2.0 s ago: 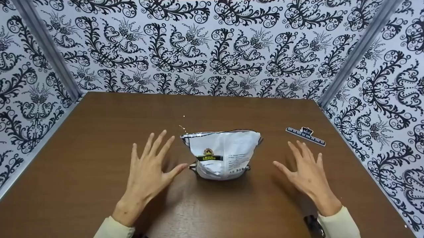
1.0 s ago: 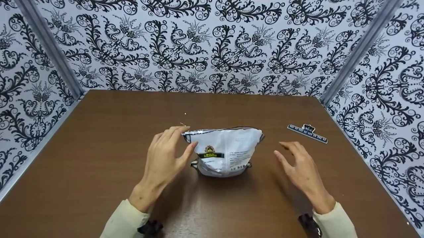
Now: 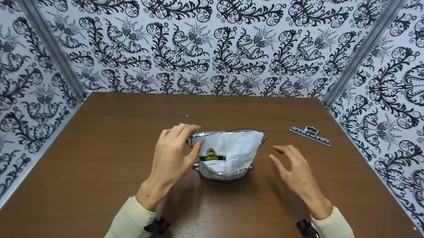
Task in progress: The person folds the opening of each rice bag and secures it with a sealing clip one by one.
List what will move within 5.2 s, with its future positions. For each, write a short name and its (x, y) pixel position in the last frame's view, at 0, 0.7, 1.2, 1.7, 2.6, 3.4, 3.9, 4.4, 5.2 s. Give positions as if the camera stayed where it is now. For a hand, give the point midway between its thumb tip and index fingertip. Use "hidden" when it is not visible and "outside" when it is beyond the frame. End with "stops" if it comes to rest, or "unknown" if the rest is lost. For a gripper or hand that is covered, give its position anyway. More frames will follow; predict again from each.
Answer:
left hand: (203, 137) (210, 136) (216, 135) (231, 137) (241, 134) (244, 132) stops
right hand: (273, 155) (269, 156) (263, 155) (258, 155) (257, 154) (259, 149) stops

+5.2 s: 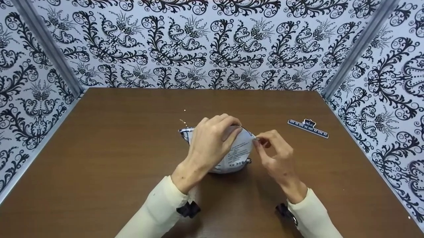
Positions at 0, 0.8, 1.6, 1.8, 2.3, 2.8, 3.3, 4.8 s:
right hand: (256, 143) (258, 145) (259, 136) (258, 131) (244, 132) (243, 133) (243, 131) (247, 133)

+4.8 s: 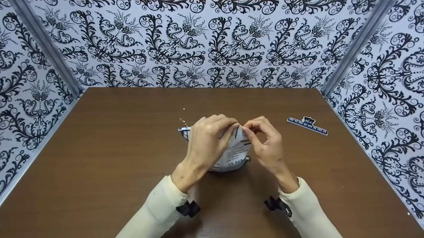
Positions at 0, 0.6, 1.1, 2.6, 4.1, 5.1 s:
right hand: (245, 131) (246, 134) (247, 134) (252, 141) (255, 144) (259, 142)

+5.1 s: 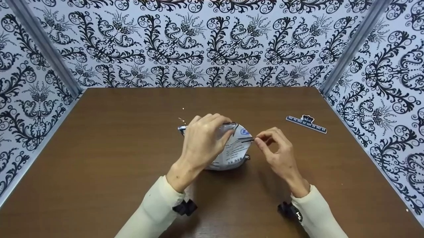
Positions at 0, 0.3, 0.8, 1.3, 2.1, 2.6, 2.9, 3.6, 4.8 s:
right hand: (258, 141) (268, 132) (280, 130) (287, 129) (301, 125) (307, 126) (307, 126) (308, 122) (305, 125)

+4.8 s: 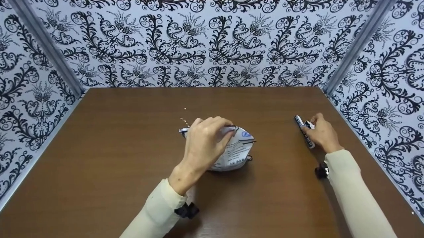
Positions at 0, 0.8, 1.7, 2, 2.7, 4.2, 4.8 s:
piano-key sealing clip: (305, 131) (299, 135) (288, 124) (286, 122) (282, 129) (268, 148) (265, 150)
right hand: (308, 126) (299, 131) (294, 122) (292, 122) (288, 132) (277, 151) (274, 152)

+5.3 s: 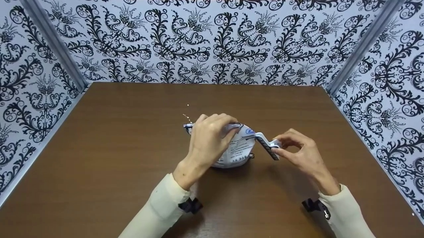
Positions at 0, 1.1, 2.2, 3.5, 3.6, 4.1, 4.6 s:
piano-key sealing clip: (268, 145) (267, 143) (263, 139) (259, 137) stops
right hand: (275, 148) (275, 145) (271, 142) (267, 139) stops

